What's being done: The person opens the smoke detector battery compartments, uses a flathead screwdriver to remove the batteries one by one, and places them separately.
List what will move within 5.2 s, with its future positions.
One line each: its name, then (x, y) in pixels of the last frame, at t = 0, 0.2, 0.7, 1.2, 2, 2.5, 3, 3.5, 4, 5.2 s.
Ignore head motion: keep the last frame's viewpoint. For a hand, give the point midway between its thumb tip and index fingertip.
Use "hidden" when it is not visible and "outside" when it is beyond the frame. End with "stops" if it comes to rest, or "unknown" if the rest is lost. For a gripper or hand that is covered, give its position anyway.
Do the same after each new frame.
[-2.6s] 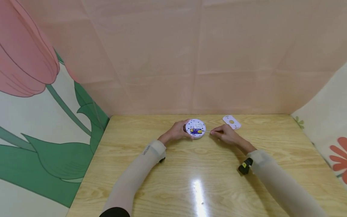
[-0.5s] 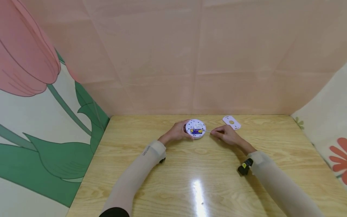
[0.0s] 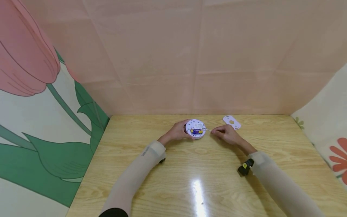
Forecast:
yellow-handled flathead screwdriver: (213, 131) (212, 131) (213, 131) (213, 131) (214, 130) (214, 130) (215, 130) (219, 129) (222, 128) (218, 128)
right hand: (219, 132) (218, 132) (219, 132) (220, 132) (220, 133) (220, 132) (222, 132) (226, 131) (225, 130) (222, 129)

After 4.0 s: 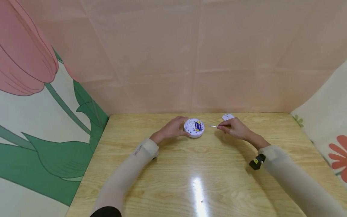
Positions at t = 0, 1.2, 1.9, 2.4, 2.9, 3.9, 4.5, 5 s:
yellow-handled flathead screwdriver: (221, 127) (218, 126) (215, 125) (216, 124) (214, 122) (208, 123) (206, 123) (210, 122)
right hand: (225, 128) (221, 127) (219, 127) (219, 126) (218, 124) (217, 123) (216, 121) (217, 124)

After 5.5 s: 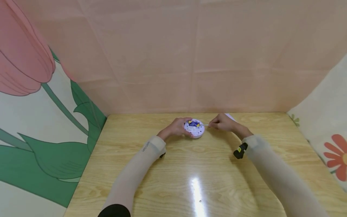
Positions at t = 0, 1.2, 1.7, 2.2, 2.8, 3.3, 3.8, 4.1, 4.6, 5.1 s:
yellow-handled flathead screwdriver: (210, 124) hidden hidden hidden (211, 125) (218, 123) (228, 122) (235, 122) (242, 124) (251, 127)

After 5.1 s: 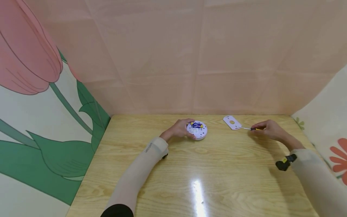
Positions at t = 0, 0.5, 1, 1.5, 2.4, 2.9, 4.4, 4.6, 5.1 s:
yellow-handled flathead screwdriver: (254, 129) (261, 132) (264, 133) (268, 134) (268, 134) (273, 137) stops
right hand: (258, 131) (265, 134) (268, 135) (272, 135) (270, 134) (264, 127) (235, 123) (232, 123) (225, 124)

